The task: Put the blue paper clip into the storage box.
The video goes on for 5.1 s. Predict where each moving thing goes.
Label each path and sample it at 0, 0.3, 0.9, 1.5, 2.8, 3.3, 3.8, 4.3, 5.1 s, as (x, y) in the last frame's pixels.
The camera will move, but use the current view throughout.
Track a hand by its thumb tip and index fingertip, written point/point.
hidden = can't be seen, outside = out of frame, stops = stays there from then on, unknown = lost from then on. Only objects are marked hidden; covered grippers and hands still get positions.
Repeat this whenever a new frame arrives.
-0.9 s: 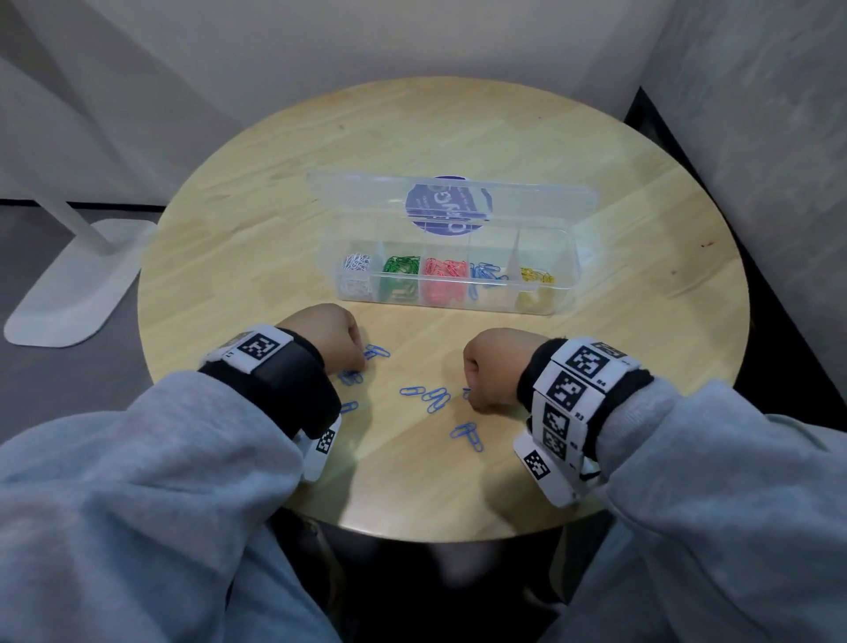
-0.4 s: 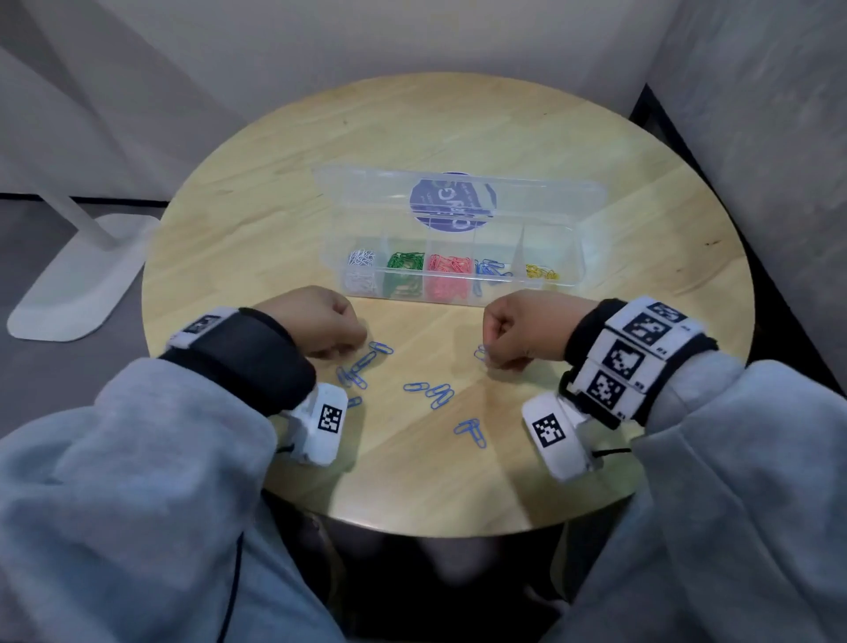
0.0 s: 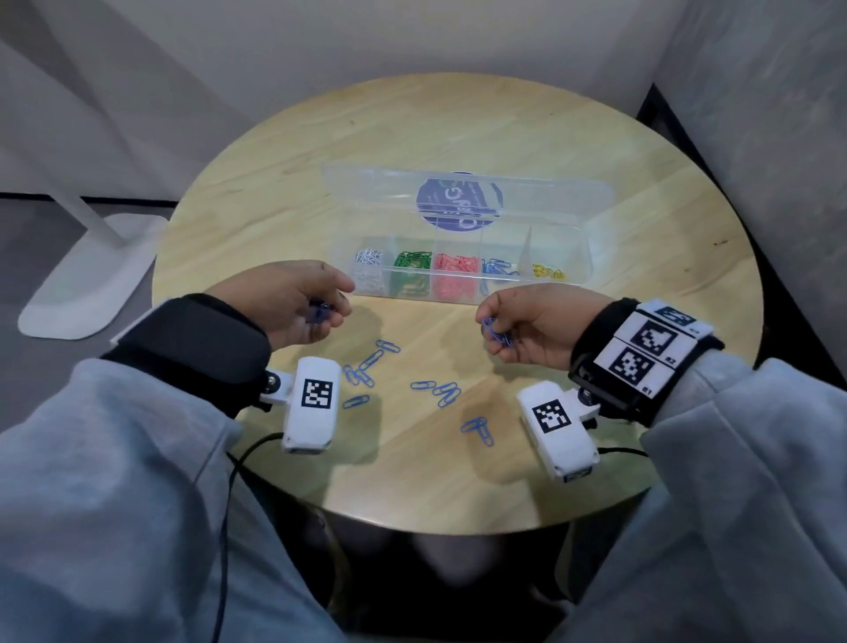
bunch of blue paper clips: (498, 333) (510, 341) (494, 383) hidden (528, 355) (509, 325) (488, 339) (496, 347) (508, 361)
blue paper clip: (371, 359) (371, 359) (354, 302) hidden hidden hidden hidden hidden hidden
blue paper clip: (356, 400) (356, 400) (356, 400) (356, 400) (370, 392) (344, 271) hidden hidden hidden
blue paper clip: (364, 378) (364, 378) (364, 378) (364, 378) (364, 378) (364, 378) (364, 378) (382, 373) hidden
pair of blue paper clips: (478, 428) (478, 428) (478, 428) (483, 421) (493, 342) hidden hidden hidden hidden
small cluster of blue paper clips: (447, 394) (447, 394) (447, 394) (447, 394) (447, 394) (447, 394) (447, 394) (445, 402) (470, 358)
left hand: (334, 297)/(349, 290) (364, 348)/(360, 340) (360, 321)/(331, 299) (346, 357)/(339, 350) (359, 394)/(354, 391) (351, 283)/(336, 271) (378, 322)/(365, 326) (380, 376)/(372, 374) (371, 280)/(364, 275)
right hand: (493, 330)/(483, 320) (482, 335)/(484, 328) (488, 424)/(475, 410) (483, 436)/(471, 419) (494, 361)/(502, 350) (499, 311)/(486, 307) (447, 369)/(490, 358) (444, 397)/(445, 391) (478, 370)/(483, 364)

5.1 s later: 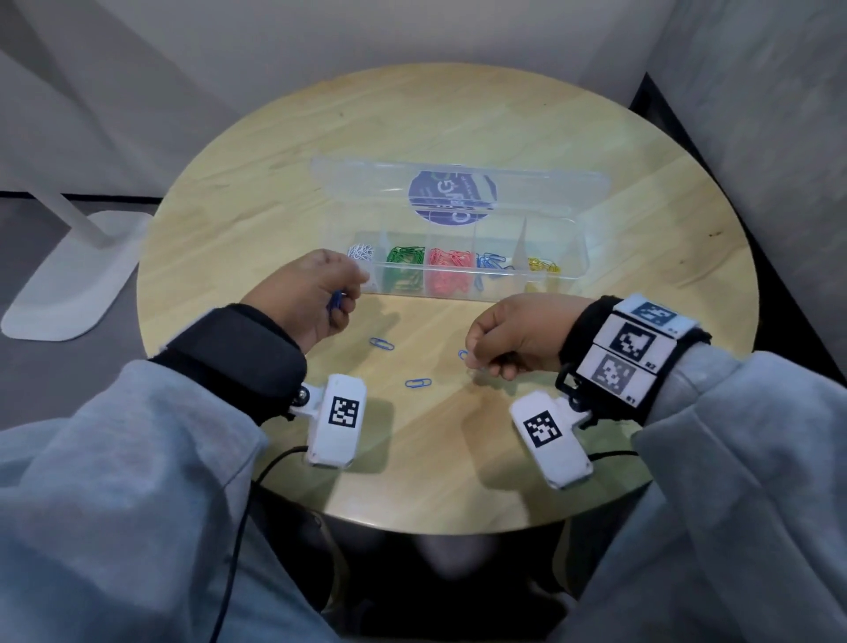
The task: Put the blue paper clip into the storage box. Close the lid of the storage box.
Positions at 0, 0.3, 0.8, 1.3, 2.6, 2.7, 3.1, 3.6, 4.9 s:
clear storage box lid: (461, 187) (461, 187) (461, 187) (461, 187) (461, 187) (461, 187) (460, 183) (462, 200) (445, 256)
bunch of blue paper clips: (504, 358) (504, 345) (498, 318) (512, 287) (506, 263) stops
blue paper clip: (418, 383) (418, 383) (418, 383) (421, 383) (458, 258) (478, 249) hidden hidden hidden
small cluster of blue paper clips: (466, 355) (471, 337) hidden hidden hidden hidden hidden hidden hidden
left hand: (363, 277)/(356, 272) (379, 342)/(386, 321) (390, 349)/(384, 350) (417, 380)/(413, 363) (462, 271)/(447, 270) (474, 255)/(461, 254) (517, 232)/(518, 222) (371, 186)/(377, 131) (369, 289)/(351, 269)
right hand: (474, 367)/(479, 361) (471, 349)/(482, 337) (483, 302)/(469, 308) (520, 290)/(494, 269) (537, 222)/(499, 217) (559, 202)/(522, 203) (641, 190)/(613, 188) (570, 231)/(552, 181) (539, 290)/(532, 255)

